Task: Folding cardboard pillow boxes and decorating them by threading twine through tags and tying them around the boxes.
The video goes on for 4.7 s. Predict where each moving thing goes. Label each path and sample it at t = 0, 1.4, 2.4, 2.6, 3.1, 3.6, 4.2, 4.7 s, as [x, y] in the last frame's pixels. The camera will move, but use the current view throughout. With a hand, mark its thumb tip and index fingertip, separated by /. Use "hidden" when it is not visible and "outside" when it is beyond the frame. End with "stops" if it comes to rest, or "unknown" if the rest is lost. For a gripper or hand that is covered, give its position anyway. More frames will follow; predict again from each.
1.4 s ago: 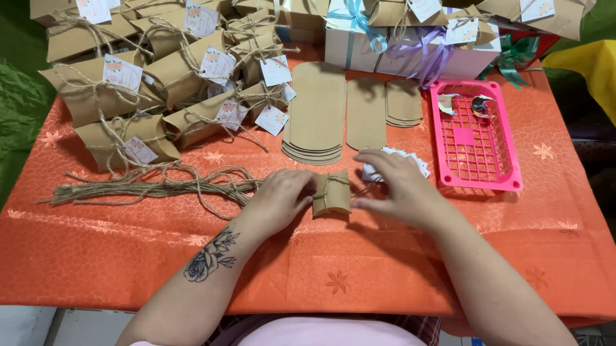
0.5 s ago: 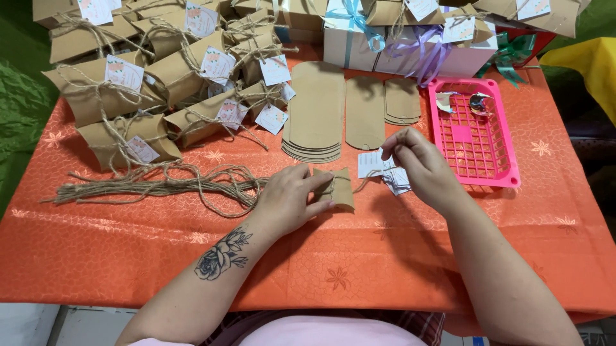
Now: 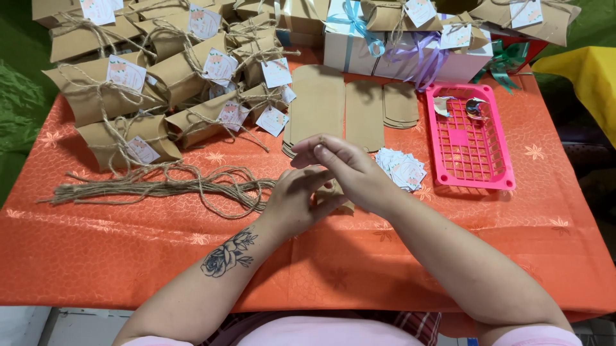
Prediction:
small kraft pillow box: [333, 198] [327, 190] [327, 190] [327, 190] [321, 191] [320, 194] stops
piece of jute twine: [329, 187] [325, 172] [312, 181] [313, 181] [308, 179] [313, 169] [314, 175] [312, 182]
left hand: [343, 199]/[342, 175] [318, 164]/[323, 165] [295, 158]/[293, 161] [298, 157]/[299, 162] [290, 177]/[288, 176] [311, 164]/[309, 155] [310, 185]/[311, 181] [315, 193]/[314, 185]
right hand: [320, 149]/[294, 151] [346, 191]/[347, 173] [358, 190]/[358, 176] [339, 177]/[338, 163] [328, 171]/[322, 164] [318, 177]/[318, 177] [319, 186]/[319, 177] [319, 189]/[321, 186]

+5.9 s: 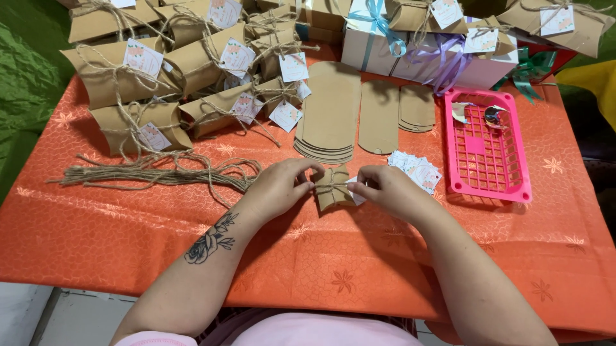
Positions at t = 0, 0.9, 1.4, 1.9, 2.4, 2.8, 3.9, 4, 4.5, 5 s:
small kraft pillow box: [333, 189] [337, 200] [335, 202] [336, 201] [333, 194] [331, 195] [331, 194] [331, 192] stops
piece of jute twine: [331, 185] [330, 184] [330, 186] [337, 181] [334, 176] [332, 172] [330, 176] [329, 177] [329, 186] [327, 185]
left hand: [312, 184]/[322, 172] [328, 185]/[328, 177] [332, 180]/[333, 176] [334, 189]/[335, 180] [330, 185]/[327, 180] [328, 183]/[328, 180] [324, 186]/[329, 187] [325, 189]/[329, 188] [320, 188]/[325, 182] [312, 178]/[317, 174]
right hand: [352, 186]/[362, 196] [333, 190]/[331, 180] [332, 191]/[330, 188] [339, 186]/[337, 178] [341, 189]/[341, 179] [338, 183]/[332, 178] [333, 184]/[333, 181] [334, 185]/[337, 184] [337, 192]/[342, 192] [342, 203]/[349, 205]

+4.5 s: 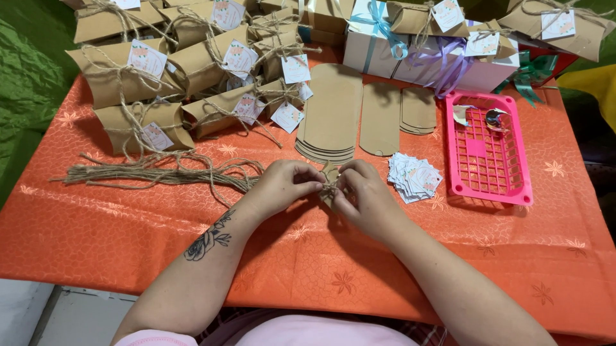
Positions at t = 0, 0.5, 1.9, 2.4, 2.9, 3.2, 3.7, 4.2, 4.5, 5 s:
small kraft pillow box: [330, 187] [328, 190] [334, 177] [286, 28] [279, 10] [283, 14] [276, 19] stops
white paper gift tag: hidden hidden [354, 199] [308, 69] [285, 39] stops
piece of jute twine: [329, 186] [327, 186] [335, 169] [290, 23] [279, 4] [283, 10] [279, 14] stops
small kraft pillow box blank: [418, 107] [418, 107] [418, 107] [418, 107] [418, 107] [418, 107] [418, 107] [418, 107] [413, 104] [397, 105]
left hand: [320, 189]/[325, 183] [312, 179]/[318, 175] [333, 185]/[327, 153] [277, 34]/[281, 12] [263, 2]/outside [267, 11]/[271, 3] [336, 103]/[346, 80] [348, 195]/[358, 180] [346, 198]/[356, 188] [346, 189]/[347, 155]
right hand: [338, 193]/[342, 193] [342, 204]/[349, 206] [343, 178]/[349, 166] [339, 178]/[340, 168] [333, 185]/[334, 168] [332, 184]/[332, 168] [332, 187]/[332, 171] [408, 134]/[410, 129] [411, 119]/[428, 109] [417, 111]/[421, 93]

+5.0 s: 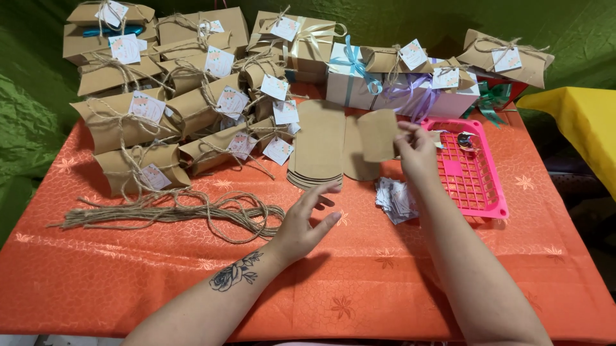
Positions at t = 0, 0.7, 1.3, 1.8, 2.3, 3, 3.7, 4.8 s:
small kraft pillow box blank: [378, 136] [331, 206] [329, 209] [334, 215] [329, 206] [340, 206] [334, 200] [325, 209]
left hand: [338, 216]/[337, 184] [330, 223]/[334, 178] [346, 230]/[328, 177] [345, 229]/[339, 182] [344, 229]/[331, 176] [344, 238]/[344, 197] [336, 212]/[335, 177] [318, 200]/[342, 184]
right hand: [396, 140]/[398, 125] [336, 203]/[331, 199] [334, 203]/[334, 201] [330, 204]/[335, 201] [341, 201]/[333, 202] [335, 220]/[351, 171] [338, 209]/[343, 180] [339, 207]/[343, 182]

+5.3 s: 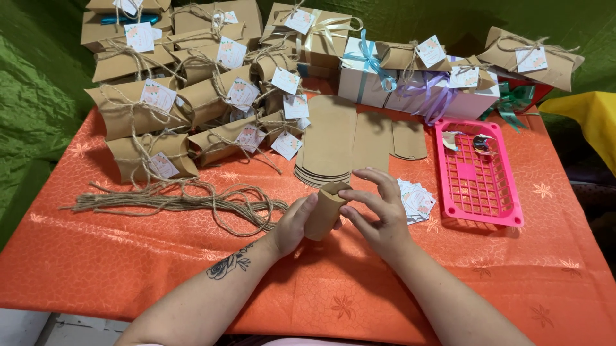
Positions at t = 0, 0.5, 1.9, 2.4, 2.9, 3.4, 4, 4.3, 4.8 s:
small kraft pillow box blank: [325, 211] [326, 209] [328, 195] [330, 195] [337, 192] [338, 194] [335, 211] [339, 210] [343, 209]
left hand: [317, 195]/[346, 212] [317, 198]/[343, 194] [342, 212]/[327, 170] [330, 195]/[331, 179] [338, 208]/[329, 180] [331, 206]/[334, 183] [355, 237]/[343, 177] [353, 237]/[344, 178] [351, 240]/[343, 188]
right hand: [343, 205]/[343, 192] [343, 205]/[338, 195] [341, 208]/[335, 195] [344, 205]/[341, 199] [358, 190]/[358, 185] [350, 188]/[344, 183] [346, 196]/[336, 210] [346, 198]/[337, 204] [460, 144]/[456, 119]

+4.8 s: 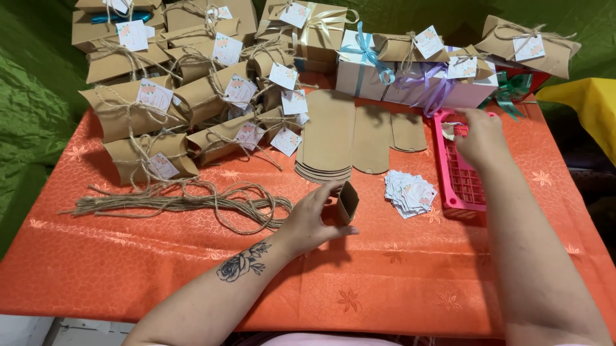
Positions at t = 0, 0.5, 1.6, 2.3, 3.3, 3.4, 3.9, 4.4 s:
small kraft pillow box blank: [346, 204] [344, 201] [334, 191] [342, 197] [346, 203] [346, 202] [346, 196] [341, 186]
pale wrapped candy: [449, 131] [465, 121] [344, 181] hidden hidden hidden hidden hidden
left hand: [356, 234]/[346, 183] [355, 229]/[345, 179] [347, 214]/[332, 170] [329, 190]/[337, 173] [337, 194]/[348, 180] [337, 193]/[349, 180] [332, 188]/[326, 178] [341, 197]/[339, 184]
right hand: [461, 135]/[457, 110] [475, 123]/[468, 119] [367, 177]/[368, 171] [358, 190]/[348, 184] [361, 194]/[351, 183] [360, 195]/[351, 185] [352, 198]/[349, 187] [346, 206]/[349, 178]

